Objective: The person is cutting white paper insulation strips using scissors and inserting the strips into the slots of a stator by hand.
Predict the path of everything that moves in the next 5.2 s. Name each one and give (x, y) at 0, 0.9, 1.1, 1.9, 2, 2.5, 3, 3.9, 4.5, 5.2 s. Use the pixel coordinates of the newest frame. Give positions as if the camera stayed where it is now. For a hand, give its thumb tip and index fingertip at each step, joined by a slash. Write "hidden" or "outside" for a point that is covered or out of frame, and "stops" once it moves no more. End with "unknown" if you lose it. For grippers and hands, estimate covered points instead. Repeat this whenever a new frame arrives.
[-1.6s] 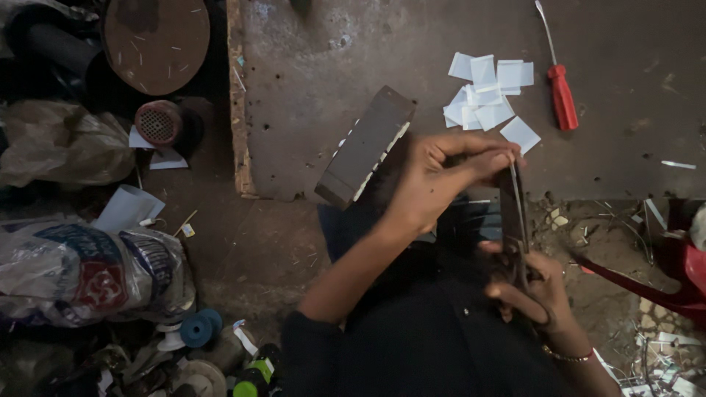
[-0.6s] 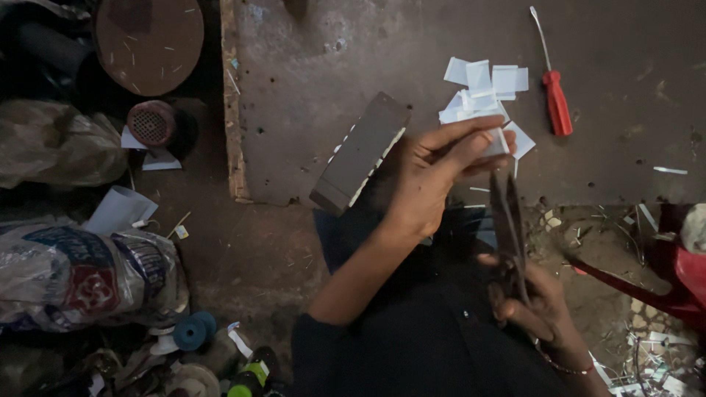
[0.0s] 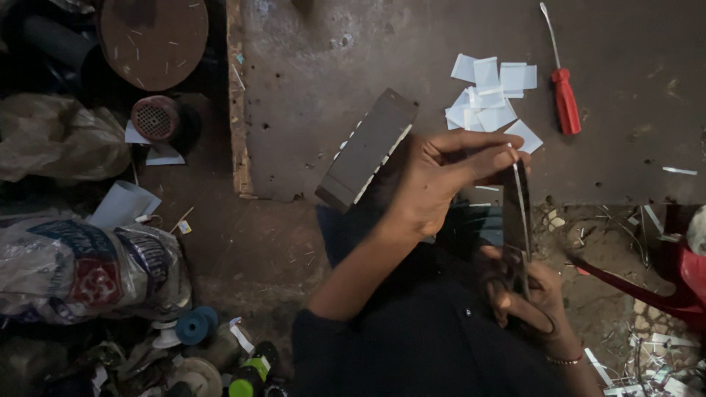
large metal scissors: (520, 249) (579, 225) (685, 129) (661, 103) stops
white insulation paper piece: (511, 154) (512, 186) (491, 165) (480, 229) (469, 227) (391, 162) (390, 162) hidden hidden hidden
left hand: (503, 157)/(513, 145) (511, 174)/(530, 163) (483, 167)/(497, 155) (472, 248)/(471, 229) (466, 239)/(460, 224) (317, 244)/(304, 199) (321, 204)/(331, 118) (318, 205)/(333, 119) (320, 207)/(331, 126) (314, 221)/(308, 176)
right hand: (493, 296)/(487, 250) (531, 260)/(537, 229) (636, 211)/(671, 172) (498, 228)/(496, 220) (486, 235)/(483, 223) (412, 172)/(411, 164) (389, 171)/(405, 164) (396, 156)/(410, 151) (391, 163)/(404, 158) (446, 177)/(456, 171)

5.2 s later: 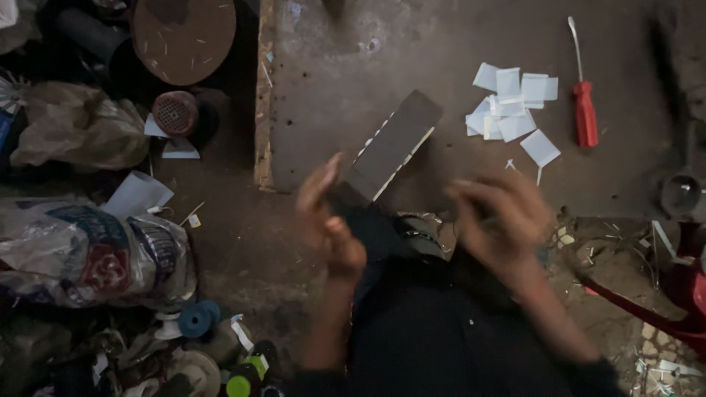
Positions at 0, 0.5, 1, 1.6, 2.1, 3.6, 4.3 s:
large metal scissors: (680, 127) (680, 127) (684, 227) (549, 255) (541, 272) (541, 270) (554, 263)
white insulation paper piece: (507, 82) (507, 82) (523, 109) (545, 148) (530, 169) (535, 193) (555, 173)
left hand: (342, 222)/(337, 178) (502, 130)/(535, 83) (508, 109)/(530, 70) (528, 146)/(554, 133) (515, 161)/(537, 145) (520, 195)/(529, 181) (539, 164)/(543, 146)
right hand: (469, 188)/(480, 183) (687, 206)/outside (658, 287)/(641, 257) (543, 291)/(523, 292) (535, 296)/(516, 285) (531, 295)/(514, 279) (524, 306)/(522, 284)

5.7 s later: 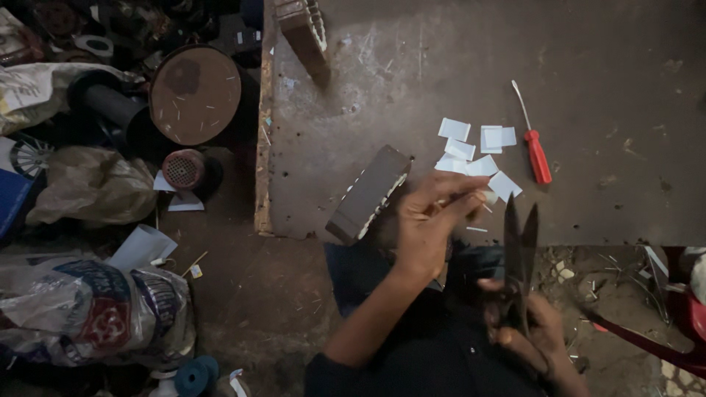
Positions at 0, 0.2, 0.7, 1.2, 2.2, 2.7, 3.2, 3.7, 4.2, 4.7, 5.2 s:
large metal scissors: (516, 285) (501, 280) (503, 282) (511, 287) (621, 159) stops
dark metal stator: (370, 194) (370, 194) (370, 194) (370, 194) (370, 194) (370, 194) (370, 194) (380, 186) (378, 183) (379, 187) (369, 193)
white insulation paper piece: (487, 196) (476, 190) (485, 202) (505, 210) (476, 240) (464, 252) (425, 236) (401, 197) (399, 198) hidden hidden
left hand: (477, 199)/(481, 181) (464, 191)/(474, 181) (475, 204)/(482, 192) (489, 209)/(499, 195) (438, 240)/(444, 226) (452, 263)/(453, 246) (417, 280)/(403, 257) (344, 166)/(352, 160) (357, 168)/(369, 161) (366, 178)/(371, 163) (319, 259)/(309, 251)
right hand: (498, 335)/(488, 283) (499, 339)/(494, 269) (498, 345)/(514, 269) (488, 333)/(520, 270) (521, 243)/(519, 244) (482, 253)/(482, 249) (434, 244)/(437, 229) (427, 203)/(417, 198) (412, 198)/(418, 187) (421, 212)/(418, 196) (618, 213)/(623, 202)

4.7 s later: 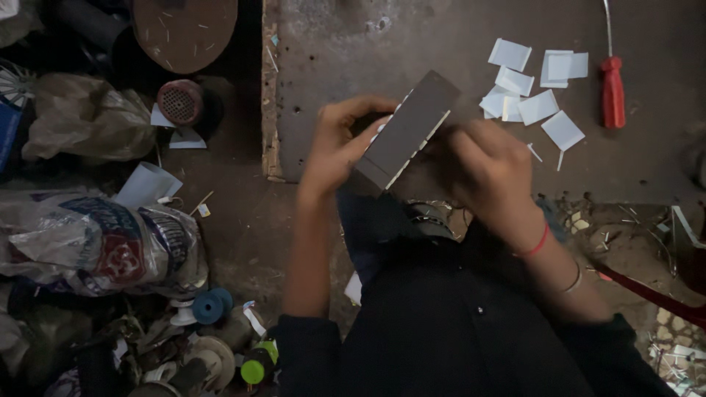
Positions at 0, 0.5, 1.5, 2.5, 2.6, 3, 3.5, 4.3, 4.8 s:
large metal scissors: outside outside (630, 233) (556, 254) (553, 249) (589, 264) (557, 259) (572, 253) outside
white insulation paper piece: (538, 108) (538, 108) (571, 130) (566, 156) (564, 156) (549, 166) (561, 162) (565, 164) (542, 185)
left hand: (393, 120)/(399, 102) (341, 212)/(331, 204) (555, 131)/(563, 118) (549, 161)/(560, 147) (548, 156)/(561, 141) (549, 151)/(550, 125) (541, 161)/(562, 149) (549, 162)/(567, 146) (518, 187)/(529, 165)
right hand: (454, 162)/(454, 144) (686, 172)/(695, 160) (574, 264)/(567, 235) (530, 282)/(518, 272) (525, 286)/(517, 268) (557, 285)/(539, 270) (546, 285)/(527, 267) (559, 298)/(533, 269) (677, 177)/(682, 152)

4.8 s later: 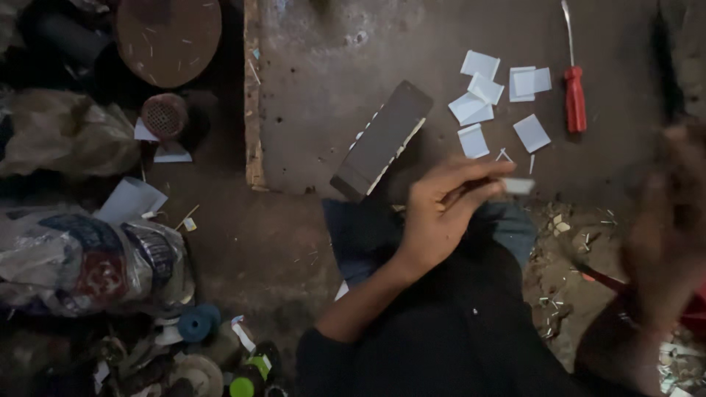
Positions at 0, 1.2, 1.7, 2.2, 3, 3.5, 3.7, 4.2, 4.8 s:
white insulation paper piece: (516, 185) (482, 226) (397, 167) (403, 170) hidden hidden hidden hidden hidden
left hand: (495, 188)/(504, 167) (480, 241)/(478, 225) (330, 227)/(323, 207) (381, 212)/(353, 140) (406, 195)/(360, 146) (405, 193)/(349, 142) (403, 194)/(342, 137) (379, 192)/(323, 151) (493, 160)/(475, 153)
right hand: (643, 176)/(647, 152) (500, 230)/(502, 223) (413, 174)/(418, 167) (407, 184)/(423, 159) (401, 163)/(423, 169) (401, 163)/(424, 170) (402, 162)/(425, 162) (434, 166)/(452, 173) (681, 202)/(677, 201)

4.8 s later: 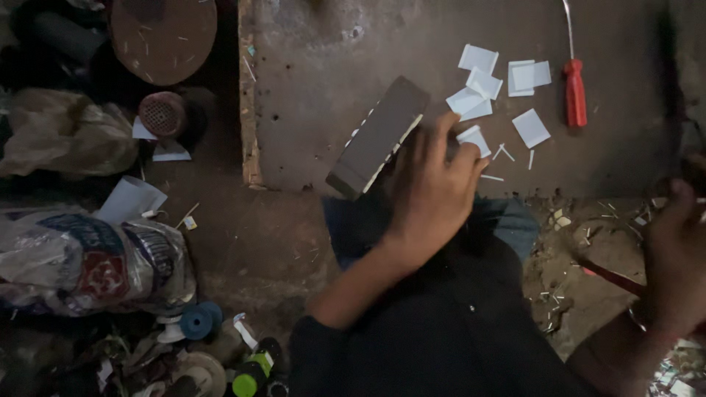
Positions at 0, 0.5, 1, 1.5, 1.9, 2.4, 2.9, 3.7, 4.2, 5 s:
large metal scissors: (682, 116) (665, 227) (539, 258) (539, 256) (532, 254) (549, 264) (532, 257) (539, 253) (540, 247) (693, 110)
white insulation paper piece: (474, 140) (474, 156) (501, 154) (514, 160) (524, 169) (502, 173) (497, 142) (525, 162) (526, 161) (514, 184)
left hand: (486, 162)/(468, 155) (488, 159)/(491, 141) (486, 145)/(497, 140) (503, 162)/(516, 152) (509, 168)/(518, 157) (504, 154)/(503, 140) (503, 145)/(509, 137) (513, 166)/(521, 154) (510, 161)/(524, 150) (500, 196)/(511, 196)
right hand: (676, 200)/(672, 198) (647, 282)/(622, 259) (551, 300)/(515, 293) (534, 296)/(513, 286) (510, 301)/(508, 280) (541, 318)/(516, 286) (542, 301)/(506, 282) (534, 309)/(508, 278) (523, 301)/(517, 285) (659, 177)/(667, 161)

